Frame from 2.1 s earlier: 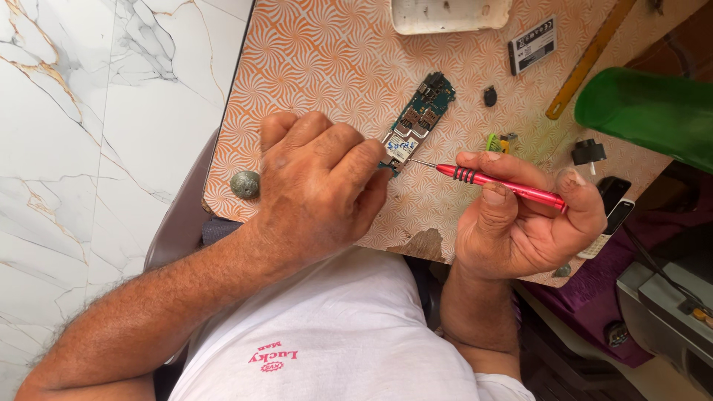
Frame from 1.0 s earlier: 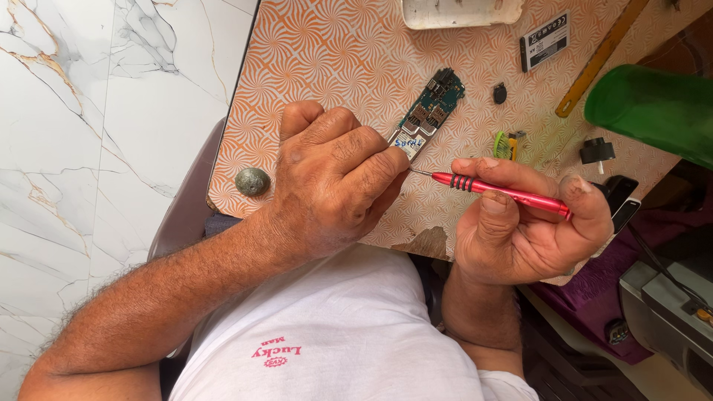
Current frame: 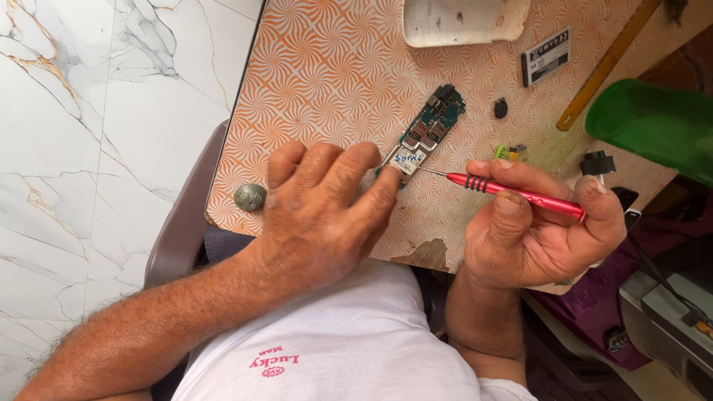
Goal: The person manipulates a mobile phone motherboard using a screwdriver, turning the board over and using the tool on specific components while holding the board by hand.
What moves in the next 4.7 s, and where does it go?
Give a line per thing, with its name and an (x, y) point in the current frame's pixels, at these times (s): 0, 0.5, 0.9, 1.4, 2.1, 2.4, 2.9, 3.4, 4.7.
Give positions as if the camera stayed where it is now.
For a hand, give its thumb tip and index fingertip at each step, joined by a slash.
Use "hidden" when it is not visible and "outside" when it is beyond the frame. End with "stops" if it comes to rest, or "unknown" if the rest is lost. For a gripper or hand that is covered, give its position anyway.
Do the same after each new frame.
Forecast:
green phone motherboard: (427, 133) (430, 124) (433, 119) (434, 115) (437, 114) (436, 113) (434, 112) (429, 113) (426, 148)
red precision screwdriver: (507, 193) (506, 176) (510, 169) (508, 162) (500, 150) (497, 146) (508, 149) (503, 151) (486, 180)
left hand: (385, 199)/(396, 169) (387, 201)/(393, 160) (392, 194)/(397, 157) (390, 199)/(398, 162) (390, 196)/(400, 157) (391, 194)/(401, 155) (390, 190)/(399, 151) (388, 190)/(397, 151) (368, 196)/(374, 167)
right hand: (516, 196)/(595, 187) (515, 178)/(591, 167) (519, 169)/(597, 159) (515, 165)/(588, 149) (512, 142)/(563, 122) (508, 140)/(559, 118) (520, 139)/(579, 121) (515, 144)/(573, 123) (497, 173)/(530, 136)

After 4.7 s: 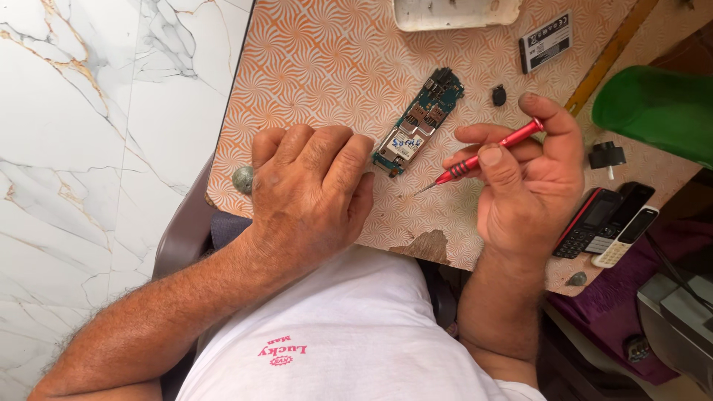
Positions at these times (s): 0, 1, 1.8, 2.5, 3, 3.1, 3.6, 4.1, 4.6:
green phone motherboard: (419, 121) (433, 121) (458, 143) (470, 153) (467, 160) (469, 160) (464, 165) (474, 173) (468, 187)
red precision screwdriver: (482, 156) (446, 177) (448, 202) (455, 212) (449, 214) (450, 212) (445, 218) (454, 226) (443, 229)
left hand: (365, 173)/(367, 140) (402, 149)/(393, 133) (416, 163)/(425, 110) (407, 190)/(435, 181) (407, 194)/(426, 185) (408, 197)/(426, 182) (408, 199)/(423, 183) (423, 201)/(436, 171) outside
right hand: (493, 147)/(525, 110) (446, 171)/(467, 129) (473, 177)/(461, 163) (476, 177)/(465, 157) (473, 182)/(463, 164) (471, 182)/(463, 163) (466, 186)/(455, 167) (467, 190)/(458, 172) (463, 204)/(454, 192)

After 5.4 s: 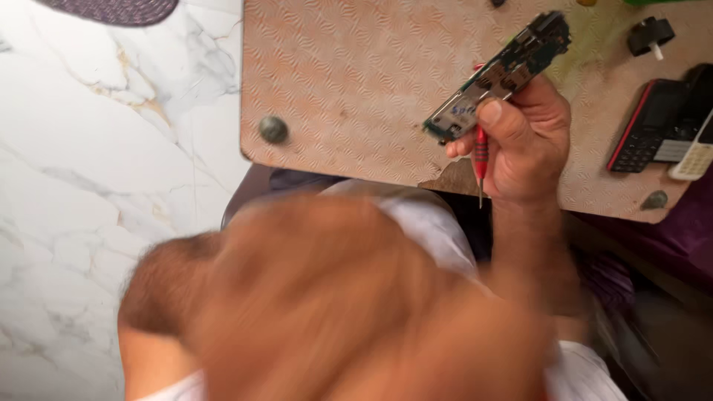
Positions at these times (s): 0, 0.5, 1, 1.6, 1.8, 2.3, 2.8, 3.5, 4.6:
green phone motherboard: (499, 79) (498, 51) (486, 44) (477, 44) (471, 18) (457, 53) (511, 49) (497, 48) (494, 47)
red precision screwdriver: (481, 143) (482, 111) (472, 112) (468, 113) (464, 100) (451, 117) (491, 115) (478, 124) (480, 130)
left hand: (406, 248)/(432, 208) (577, 245)/(565, 220) (389, 372)/(415, 338) (429, 364)/(443, 344) (466, 334)/(487, 307) (466, 381)/(502, 335) (376, 372)/(397, 328) (379, 304)/(394, 254) (465, 293)/(485, 247)
right hand: (497, 99)/(487, 77) (485, 75)/(485, 56) (477, 70)/(474, 60) (467, 69)/(468, 65) (468, 61)/(461, 52) (449, 73)/(450, 69) (501, 67)/(496, 42) (488, 74)/(483, 59) (486, 88)/(484, 67)

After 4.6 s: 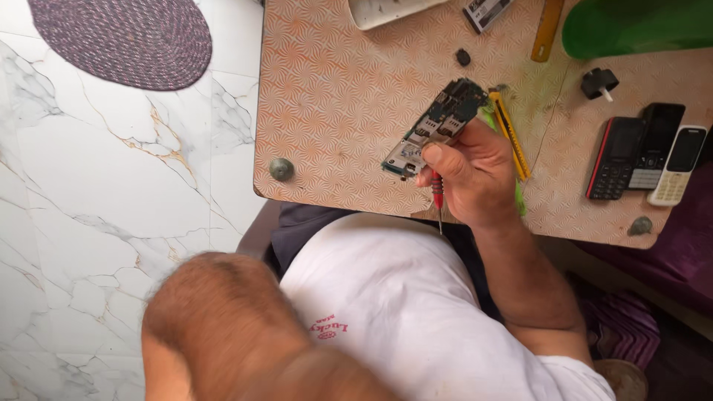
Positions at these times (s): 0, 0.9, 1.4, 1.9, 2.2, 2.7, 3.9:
green phone motherboard: (436, 127) (440, 152) (415, 157) (415, 149) (419, 143) (435, 107) (448, 88)
red precision screwdriver: (437, 184) (435, 206) (414, 207) (412, 197) (418, 193) (439, 170) (451, 135)
right hand: (436, 154)/(431, 140) (431, 168)/(429, 166) (411, 170)/(403, 160) (412, 166)/(406, 153) (412, 159)/(410, 152) (431, 131)/(425, 116) (447, 106)/(440, 95)

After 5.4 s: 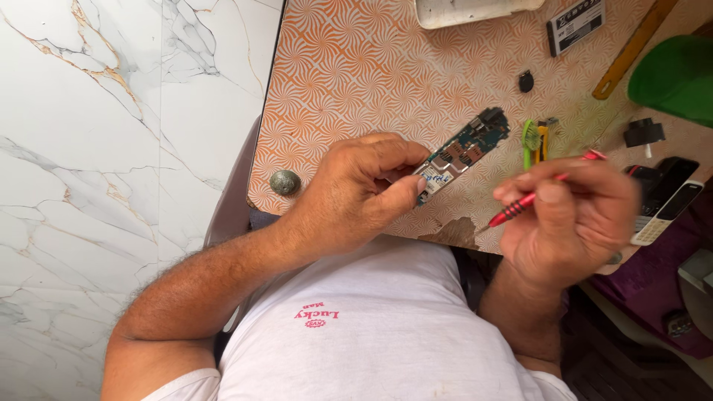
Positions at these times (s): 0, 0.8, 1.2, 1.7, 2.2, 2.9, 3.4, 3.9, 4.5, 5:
green phone motherboard: (460, 155) (458, 136) (454, 134) (458, 140) (462, 145) (457, 145) (463, 144) (462, 142) (454, 134) (452, 131)
red precision screwdriver: (540, 193) (521, 160) (552, 155) (553, 178) (530, 197) (513, 199) (535, 207) (538, 202) (515, 197) (498, 188)
left hand: (417, 183)/(432, 167) (419, 163)/(434, 136) (419, 161)/(431, 142) (422, 170)/(439, 151) (423, 172)/(440, 155) (420, 173)/(437, 157) (420, 170)/(441, 153) (420, 167)/(436, 154) (419, 162)/(433, 151) (420, 161)/(430, 145)
right hand: (551, 179)/(575, 165) (543, 159)/(564, 129) (543, 161)/(598, 123) (539, 174)/(645, 173) (516, 197)/(626, 207) (500, 198)/(606, 216) (528, 205)/(645, 225) (528, 199)/(652, 219) (503, 194)/(612, 216) (486, 183)/(582, 205)

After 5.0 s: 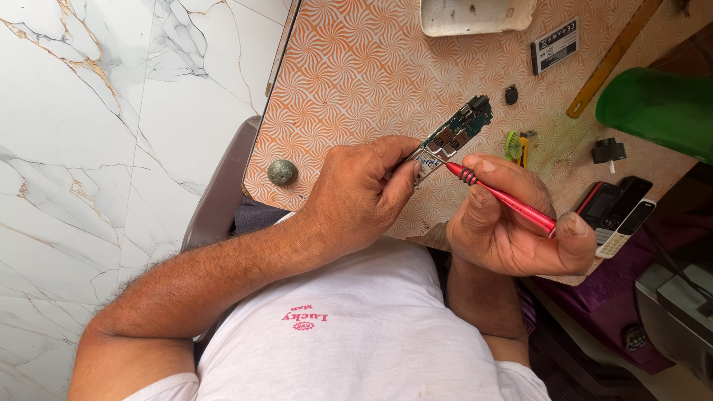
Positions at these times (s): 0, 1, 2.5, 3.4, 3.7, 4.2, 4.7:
right hand: (483, 187)/(574, 209) (479, 181)/(566, 203) (484, 179)/(570, 202) (471, 183)/(564, 198) (474, 179)/(566, 195) (467, 178)/(562, 192) (477, 182)/(563, 194)

